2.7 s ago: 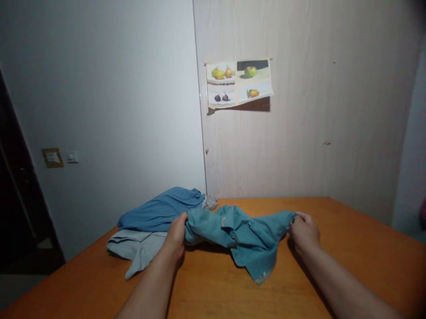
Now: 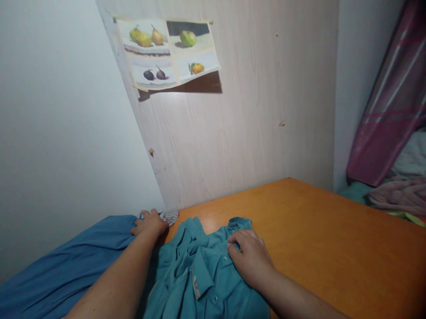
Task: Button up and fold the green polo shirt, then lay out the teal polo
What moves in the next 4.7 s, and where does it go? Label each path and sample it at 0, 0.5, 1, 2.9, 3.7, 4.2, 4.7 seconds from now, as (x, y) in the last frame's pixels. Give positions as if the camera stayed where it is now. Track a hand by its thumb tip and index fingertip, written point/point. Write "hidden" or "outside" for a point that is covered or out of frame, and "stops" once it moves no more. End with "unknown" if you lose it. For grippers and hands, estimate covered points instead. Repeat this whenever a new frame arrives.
teal-green polo shirt: (203, 273) (207, 272) (203, 280) (174, 302) (187, 286) (185, 303) (180, 302)
black-and-white striped garment: (168, 216) (153, 213) hidden hidden hidden hidden hidden
left hand: (168, 221)/(157, 215) (166, 220)/(166, 219) (172, 217)/(169, 218) (123, 281)/(123, 284) (195, 310)/(201, 307) (164, 282)/(164, 293) (162, 284)/(161, 296)
right hand: (233, 245)/(231, 247) (233, 244)/(231, 248) (233, 244)/(231, 248) (232, 234)/(233, 238) (233, 241)/(229, 226) (222, 259)/(217, 237) (215, 289)/(204, 295)

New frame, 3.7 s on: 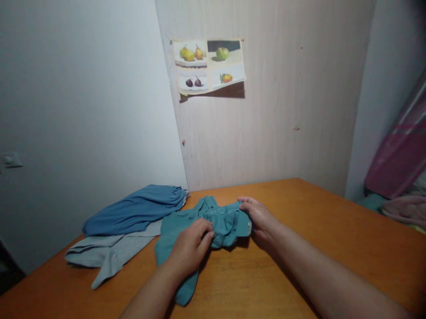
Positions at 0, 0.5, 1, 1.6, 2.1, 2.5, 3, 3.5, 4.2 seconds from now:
left hand: (213, 233)/(215, 235) (196, 215)/(194, 223) (195, 215)/(193, 224) (218, 236)/(220, 232) (217, 234)/(221, 233) (216, 231)/(216, 233) (215, 230)/(212, 234) (208, 227)/(207, 227) (212, 229)/(209, 235)
right hand: (239, 207)/(237, 199) (231, 213)/(228, 202) (225, 227)/(218, 229) (220, 223)/(224, 229) (219, 222)/(224, 230) (218, 225)/(223, 230) (226, 226)/(225, 226) (221, 225)/(220, 224) (212, 236)/(214, 238)

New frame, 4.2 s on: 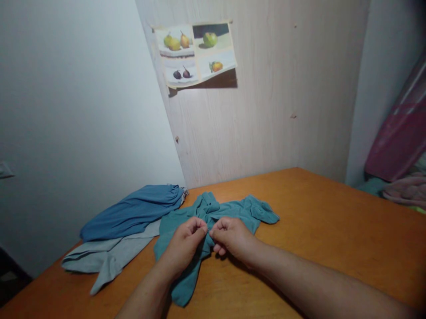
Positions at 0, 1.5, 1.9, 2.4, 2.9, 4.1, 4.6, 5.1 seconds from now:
left hand: (209, 227)/(206, 233) (205, 235)/(205, 228) (204, 226)/(203, 224) (207, 231)/(206, 226) (209, 237)/(206, 234) (212, 230)/(208, 236) (209, 230)/(206, 235) (211, 233)/(211, 238)
right hand: (210, 234)/(212, 235) (219, 221)/(219, 228) (223, 212)/(222, 217) (219, 212)/(219, 214) (214, 237)/(212, 236) stops

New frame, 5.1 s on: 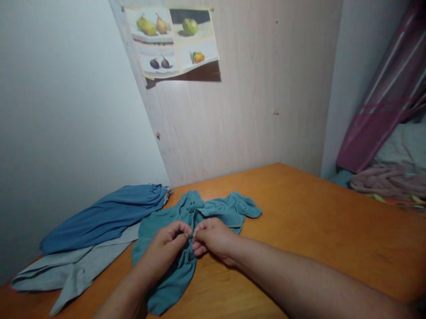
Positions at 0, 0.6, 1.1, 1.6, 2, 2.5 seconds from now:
teal-green polo shirt: (192, 226) (191, 232) (191, 231) (198, 237) (199, 238) (194, 241)
left hand: (191, 234)/(192, 239) (183, 225)/(180, 222) (200, 273)/(202, 272) (182, 224)/(181, 224) (190, 240)/(188, 229) (172, 221)/(173, 220)
right hand: (195, 237)/(194, 237) (206, 216)/(206, 216) (230, 185)/(231, 194) (242, 186)/(246, 176) (224, 199)/(226, 198) (224, 208)/(220, 208)

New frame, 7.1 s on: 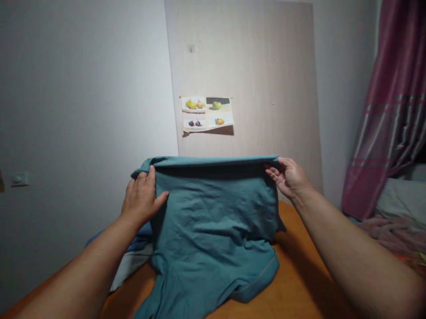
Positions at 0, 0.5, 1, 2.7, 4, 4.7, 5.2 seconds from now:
teal-green polo shirt: (213, 230) (213, 241) (220, 253) (230, 299) (220, 277) (224, 284) (234, 301)
left hand: (167, 193)/(156, 170) (160, 202)/(153, 176) unknown
right hand: (274, 162)/(275, 162) (275, 169)/(276, 168) (274, 191)/(277, 193) (300, 297)/(293, 286) (277, 255)/(277, 254) (287, 257)/(286, 259) outside/(286, 284)

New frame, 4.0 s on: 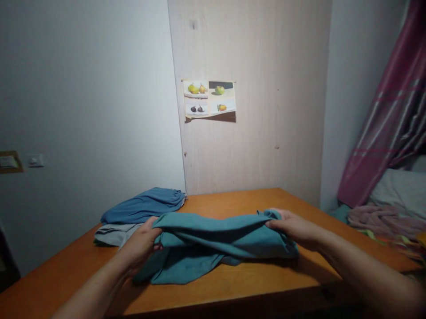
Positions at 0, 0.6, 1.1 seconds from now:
teal-green polo shirt: (216, 241) (220, 247) (228, 259)
left hand: (170, 227)/(169, 226) (179, 242)/(179, 246) (164, 288)/(168, 265)
right hand: (266, 226)/(266, 226) (275, 230)/(275, 231) (297, 281)/(273, 250)

